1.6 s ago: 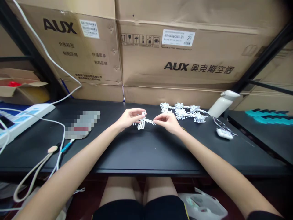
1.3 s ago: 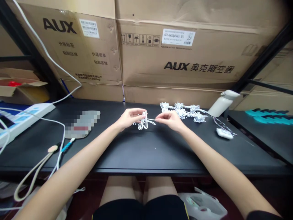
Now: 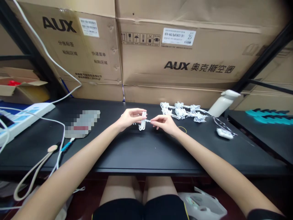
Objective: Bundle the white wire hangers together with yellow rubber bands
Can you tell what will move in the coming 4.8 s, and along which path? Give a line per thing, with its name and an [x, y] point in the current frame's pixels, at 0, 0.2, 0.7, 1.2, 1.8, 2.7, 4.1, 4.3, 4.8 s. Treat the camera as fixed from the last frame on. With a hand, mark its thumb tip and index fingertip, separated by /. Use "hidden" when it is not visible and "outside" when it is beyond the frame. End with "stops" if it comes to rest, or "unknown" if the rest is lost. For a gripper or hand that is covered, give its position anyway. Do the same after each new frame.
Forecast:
bunch of white wire hangers: [143, 120] [143, 120] [129, 107] [133, 112] [139, 119] [143, 121] [142, 123] stops
white wire hanger: hidden hidden [137, 117] [149, 122] [147, 120] hidden hidden hidden hidden
left hand: [146, 118]/[147, 112] [146, 117]/[147, 112] [130, 103]/[130, 99] [135, 107]/[135, 103] [143, 116]/[143, 110] [146, 116]/[146, 111] [147, 118]/[148, 115] stops
right hand: [151, 123]/[151, 122] [150, 124]/[150, 123] [147, 119]/[147, 120] [157, 123]/[157, 125] [154, 124]/[155, 125] [151, 125]/[150, 126] [150, 126]/[150, 127] stops

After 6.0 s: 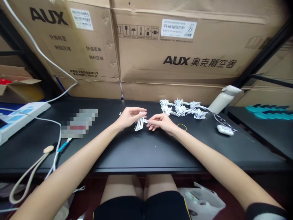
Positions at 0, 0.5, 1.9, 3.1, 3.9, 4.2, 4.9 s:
bunch of white wire hangers: [141, 122] [141, 122] [144, 118] [142, 116] [131, 106] stops
left hand: [146, 114]/[147, 112] [147, 115]/[147, 113] [147, 119]/[150, 118] [147, 116]/[148, 114] [136, 103]/[137, 103] [134, 101]/[135, 102] [133, 101]/[134, 103]
right hand: [148, 122]/[148, 123] [147, 123]/[146, 127] [150, 121]/[147, 125] [150, 116]/[148, 122] [145, 125]/[142, 120] [148, 122]/[145, 121] [151, 122]/[148, 124]

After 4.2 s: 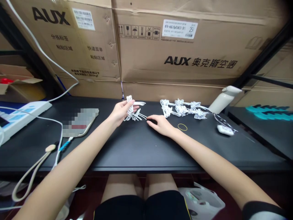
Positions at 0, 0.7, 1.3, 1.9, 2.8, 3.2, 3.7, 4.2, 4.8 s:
bunch of white wire hangers: [130, 105] [130, 105] [140, 115] [138, 114] [140, 114] [142, 113] [140, 114] [142, 114] [144, 116]
white wire hanger: [139, 114] [143, 115] [147, 118] [151, 120] [146, 113] hidden hidden hidden hidden
left hand: [135, 101]/[136, 102] [134, 101]/[135, 103] [146, 113]/[148, 115] [144, 111]/[146, 113] [146, 111]/[147, 113] [146, 111]/[148, 112] [145, 110]/[148, 114] [146, 112]/[148, 113] [147, 116]/[151, 115]
right hand: [148, 122]/[146, 120] [152, 121]/[149, 123] [154, 120]/[151, 121] [161, 121]/[159, 121] [155, 116]/[154, 115] [153, 117]/[153, 116] [153, 116]/[153, 115] [152, 117]/[152, 116] [150, 122]/[149, 122]

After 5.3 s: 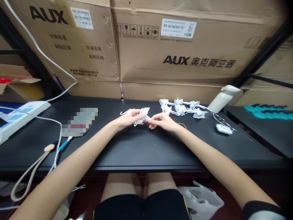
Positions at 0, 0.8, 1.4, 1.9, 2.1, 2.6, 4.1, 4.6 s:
bunch of white wire hangers: [143, 116] [128, 105] [132, 106] [133, 107] [135, 108] [142, 116] [142, 119] [141, 121]
white wire hanger: hidden [140, 114] [150, 117] [153, 111] [150, 112] [147, 116] hidden hidden
left hand: [147, 115]/[150, 115] [131, 101]/[133, 102] [136, 103]/[137, 103] [138, 104]/[139, 104] [140, 106]/[141, 106] [147, 115]/[148, 116] [147, 113]/[149, 120] [148, 114]/[149, 119]
right hand: [149, 122]/[148, 125] [146, 130]/[143, 121] [157, 119]/[154, 120] [156, 117]/[157, 118] [154, 117]/[155, 118] [152, 119]/[152, 120] [150, 121]/[149, 123] [149, 123]/[147, 124]

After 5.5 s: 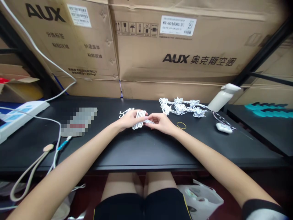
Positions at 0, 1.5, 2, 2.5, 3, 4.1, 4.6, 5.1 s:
bunch of white wire hangers: [140, 120] [140, 122] [140, 122] [141, 123] [141, 123] [145, 116] [144, 118] [143, 119]
left hand: [149, 118]/[149, 116] [148, 120]/[150, 117] [149, 119]/[151, 118] [150, 121]/[151, 119] [149, 121]/[151, 118] [148, 116]/[149, 123] [149, 122]/[149, 125] [149, 124]/[148, 126]
right hand: [146, 126]/[145, 123] [147, 126]/[146, 127] [146, 122]/[147, 126] [147, 124]/[145, 131] [146, 126]/[145, 133] [148, 121]/[147, 129] [147, 124]/[147, 132] [147, 124]/[146, 132]

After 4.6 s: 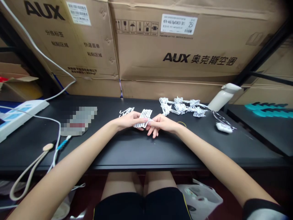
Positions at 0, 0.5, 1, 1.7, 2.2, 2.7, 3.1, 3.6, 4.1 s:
bunch of white wire hangers: [144, 118] [144, 119] [141, 115] [142, 117] [141, 118] [141, 116] [140, 115] [140, 114] [120, 99]
left hand: [149, 121]/[149, 125] [149, 123]/[148, 125] [148, 117]/[149, 120] [148, 118]/[148, 124] [148, 118]/[150, 124] [148, 117]/[151, 121] [146, 114]/[149, 119] [146, 113]/[148, 117] [123, 95]/[128, 98]
right hand: [147, 123]/[147, 131] [147, 124]/[146, 131] [148, 118]/[147, 126] [147, 121]/[151, 133] [146, 118]/[152, 133] [148, 115]/[152, 130] [149, 115]/[155, 126] [151, 112]/[156, 125] [143, 116]/[144, 117]

